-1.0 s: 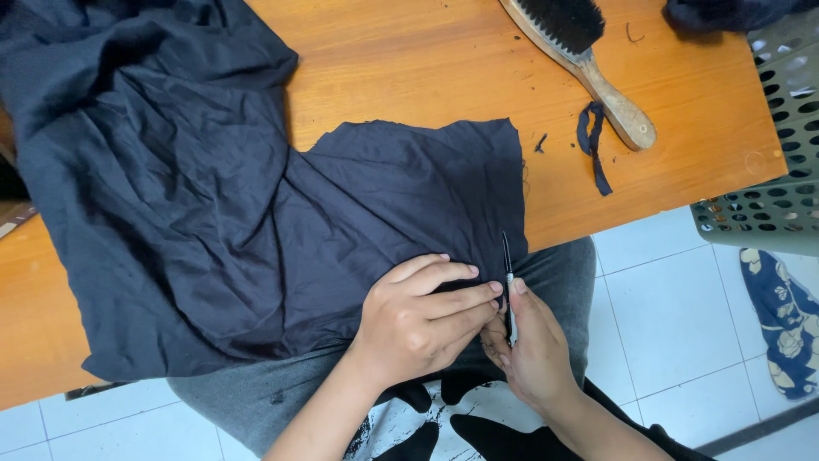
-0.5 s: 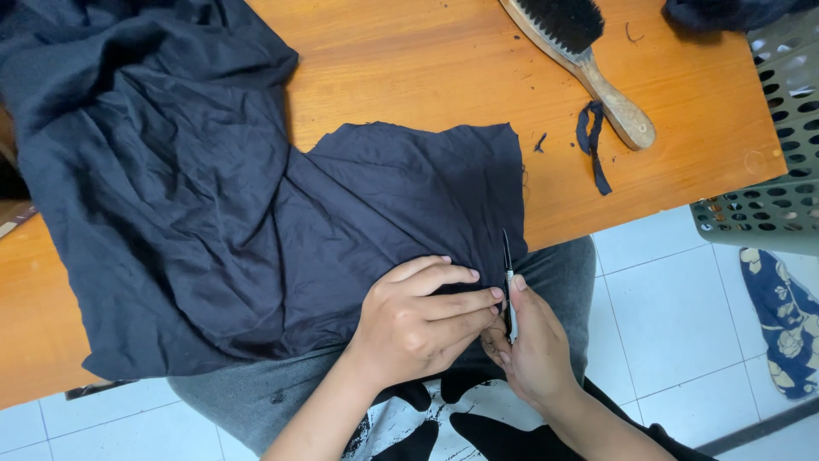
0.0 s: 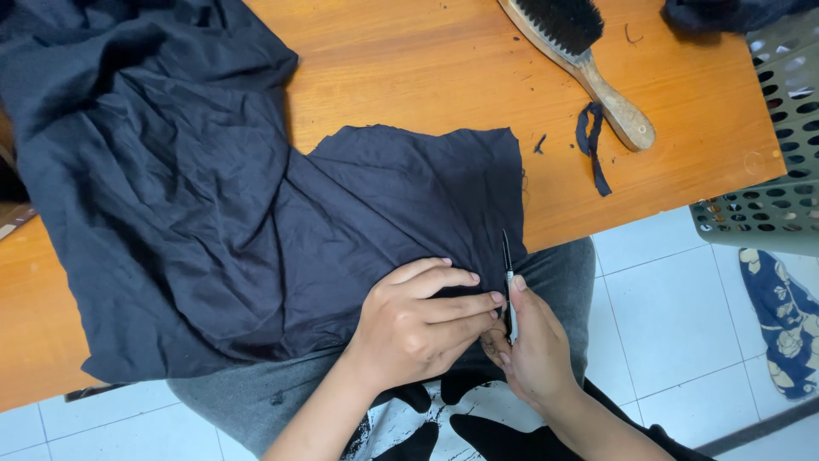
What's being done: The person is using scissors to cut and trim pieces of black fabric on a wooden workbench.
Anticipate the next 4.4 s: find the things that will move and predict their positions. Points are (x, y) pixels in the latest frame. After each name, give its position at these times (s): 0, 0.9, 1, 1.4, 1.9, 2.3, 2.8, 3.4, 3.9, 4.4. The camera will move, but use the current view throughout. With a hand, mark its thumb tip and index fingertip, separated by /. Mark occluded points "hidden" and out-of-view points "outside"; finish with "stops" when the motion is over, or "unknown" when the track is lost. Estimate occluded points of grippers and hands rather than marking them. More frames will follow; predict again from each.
small scissors with white handle: (511, 282) (510, 280) (510, 280) (510, 278) (510, 277) (512, 277) (511, 279) (594, 275) (598, 285) (584, 284)
large black fabric piece: (230, 201) (228, 203) (228, 204) (227, 204) (227, 205) (228, 205) (227, 206) (239, 208) (255, 200) (270, 196)
left hand: (491, 317)/(494, 321) (486, 327)/(493, 331) (485, 326)/(493, 331) (487, 329)/(491, 333) (488, 330)/(492, 334) (488, 328)/(493, 333) (490, 334)/(494, 340) (491, 348)/(472, 344) (479, 296)/(479, 248) (521, 277)/(515, 194)
right hand: (516, 279)/(498, 322) (515, 275)/(495, 316) (514, 275)/(495, 316) (517, 272)/(497, 310) (514, 273)/(491, 308) (519, 275)/(497, 311) (519, 274)/(500, 317) (559, 267)/(558, 280) (544, 283)/(565, 298) (535, 291)/(561, 307)

